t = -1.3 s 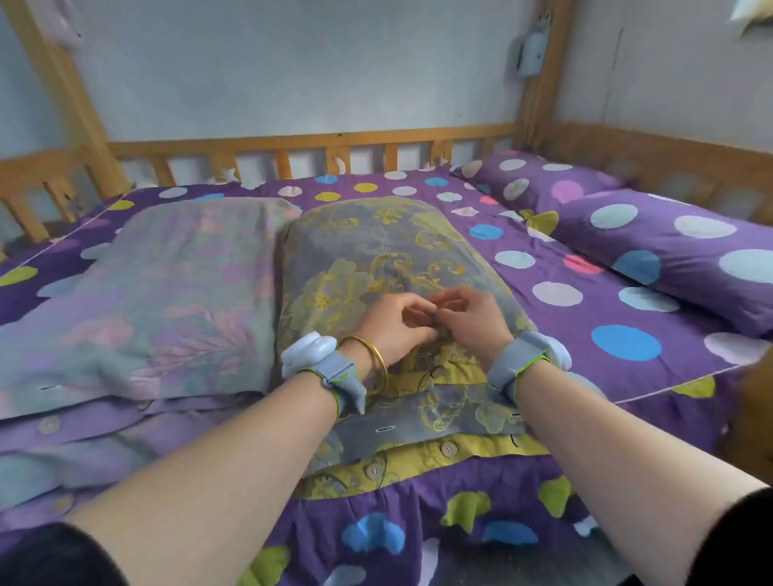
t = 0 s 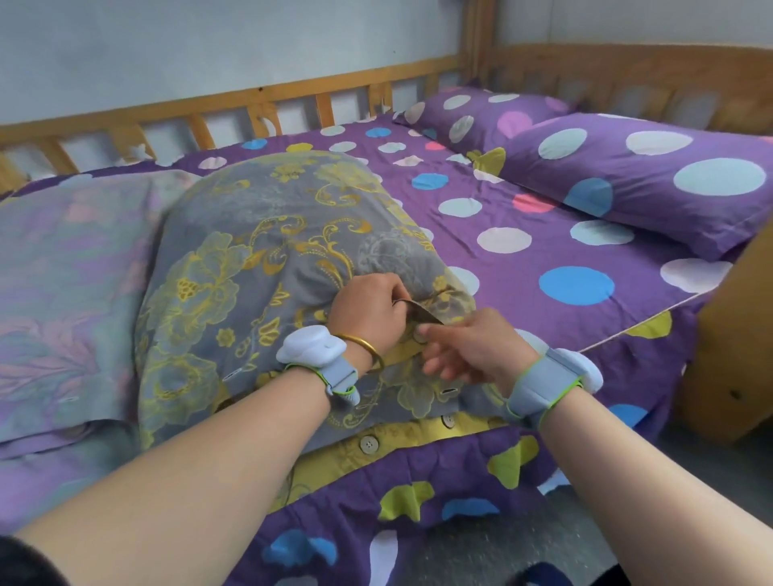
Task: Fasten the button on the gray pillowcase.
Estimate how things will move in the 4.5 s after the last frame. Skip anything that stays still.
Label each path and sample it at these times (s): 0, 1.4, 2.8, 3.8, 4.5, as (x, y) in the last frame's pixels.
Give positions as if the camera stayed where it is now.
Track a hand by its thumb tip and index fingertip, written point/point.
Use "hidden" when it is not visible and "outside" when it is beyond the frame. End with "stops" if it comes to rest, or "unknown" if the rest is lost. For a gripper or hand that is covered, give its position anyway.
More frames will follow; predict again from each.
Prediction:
left hand: (404, 296)/(408, 299) (415, 292)/(411, 299) (406, 308)/(410, 306) (346, 350)/(339, 320) (324, 330)/(327, 330)
right hand: (422, 325)/(429, 353) (461, 312)/(457, 310) (416, 324)/(413, 325) (360, 345)/(377, 361) (318, 352)/(336, 357)

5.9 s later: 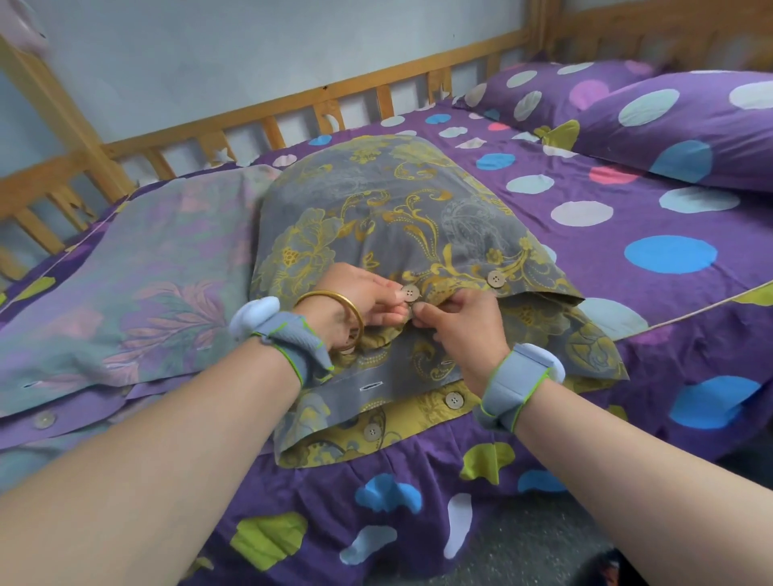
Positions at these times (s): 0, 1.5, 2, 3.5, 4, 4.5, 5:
gray pillowcase with yellow flowers: (423, 369) (423, 369) (423, 369) (414, 396) (425, 387) (429, 382) (432, 382)
left hand: (402, 298)/(402, 297) (325, 310)/(331, 312) (318, 323)/(317, 322) (353, 401)/(366, 375) (354, 386)/(364, 381) (358, 376)/(370, 378) (364, 377)/(365, 386)
right hand: (405, 301)/(413, 315) (331, 326)/(330, 324) (328, 326)/(329, 334) (382, 437)/(390, 451) (368, 412)/(367, 405) (368, 397)/(370, 393) (376, 404)/(378, 394)

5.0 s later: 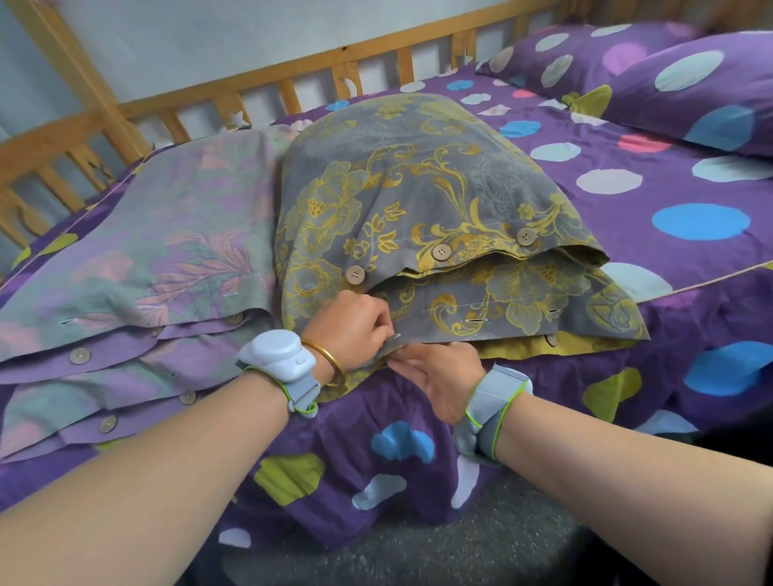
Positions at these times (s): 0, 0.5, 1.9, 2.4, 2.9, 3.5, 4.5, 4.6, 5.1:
gray pillowcase with yellow flowers: (471, 306) (471, 304) (502, 292) (503, 288) (500, 288) (493, 294) (465, 289) (466, 289) (471, 285)
left hand: (388, 325)/(388, 334) (389, 328)/(384, 335) (475, 315)/(472, 310) (481, 289)/(473, 304) (472, 311)/(472, 310) (473, 318)/(469, 329) (538, 309)/(540, 305) (546, 302)/(548, 305) (560, 284)/(546, 300)
right hand: (398, 352)/(399, 345) (399, 341)/(402, 344) (471, 331)/(485, 334) (480, 314)/(488, 317) (472, 316)/(464, 325) (479, 331)/(481, 332) (551, 327)/(553, 334) (553, 323)/(556, 330) (557, 316)/(559, 312)

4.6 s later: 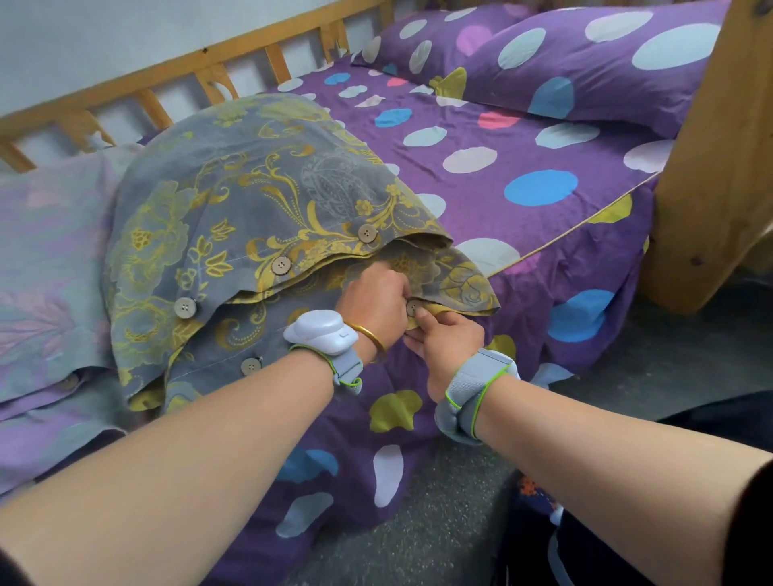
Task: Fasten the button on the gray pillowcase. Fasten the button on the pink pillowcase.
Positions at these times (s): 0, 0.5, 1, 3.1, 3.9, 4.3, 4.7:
gray pillowcase with yellow flowers: (316, 298) (318, 295) (315, 295) (80, 419) stops
left hand: (402, 294)/(409, 296) (408, 275)/(403, 292) (406, 293)/(403, 288) (138, 350)/(137, 370) (142, 397)/(147, 422) (90, 415)/(71, 426) (95, 410)/(96, 380)
right hand: (417, 312)/(418, 320) (417, 305)/(416, 302) (412, 289)/(411, 303) (355, 246)/(333, 274) (184, 375)/(196, 368) (98, 406)/(134, 399) (95, 355)/(86, 350)

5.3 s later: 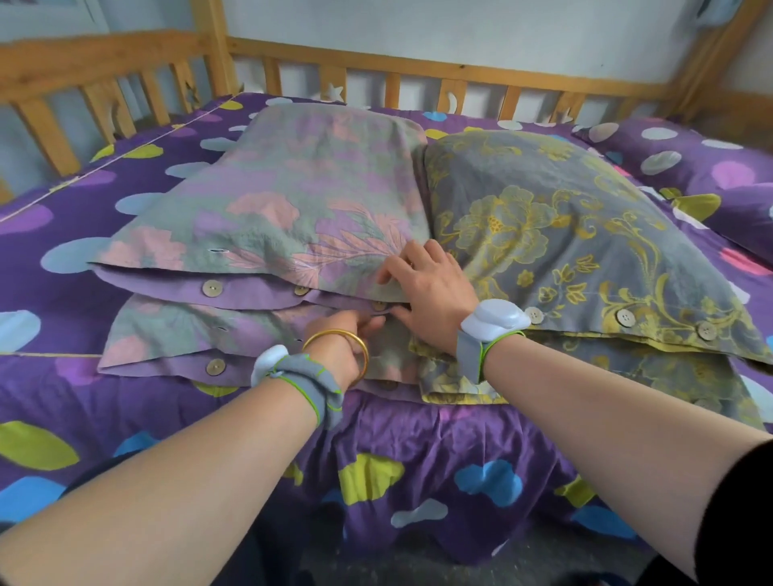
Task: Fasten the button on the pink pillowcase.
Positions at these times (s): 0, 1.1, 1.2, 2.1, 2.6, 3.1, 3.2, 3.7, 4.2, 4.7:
left hand: (369, 318)/(371, 311) (378, 280)/(374, 281) (380, 277)/(377, 277) (389, 249)/(379, 268) (378, 270)/(369, 279) (372, 272)/(367, 272) (353, 263)/(353, 268) (301, 282)/(302, 279) (302, 263)/(306, 280) (309, 268)/(303, 267)
right hand: (398, 306)/(389, 278) (392, 256)/(390, 263) (393, 255)/(390, 261) (387, 276)/(390, 267) (387, 262)/(389, 266) (387, 270)/(386, 272) (387, 271)/(387, 274) (308, 260)/(306, 250) (314, 271)/(302, 257) (314, 243)/(308, 251)

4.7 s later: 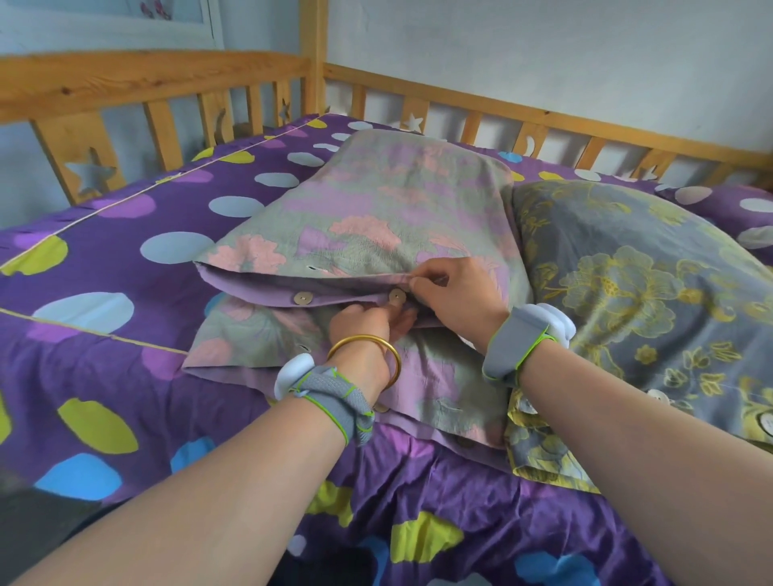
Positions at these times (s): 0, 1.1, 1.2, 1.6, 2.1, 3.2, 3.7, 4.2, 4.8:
left hand: (402, 301)/(394, 298) (399, 278)/(396, 285) (398, 281)/(391, 286) (394, 284)/(388, 291) (385, 290)/(380, 297) (296, 278)/(298, 281) unknown
right hand: (415, 277)/(406, 284) (405, 300)/(409, 294) (405, 300)/(409, 293) (403, 289)/(411, 288) (401, 285)/(404, 297) (307, 285)/(312, 256) (315, 256)/(306, 256) (308, 255)/(305, 266) (311, 283)/(314, 274)

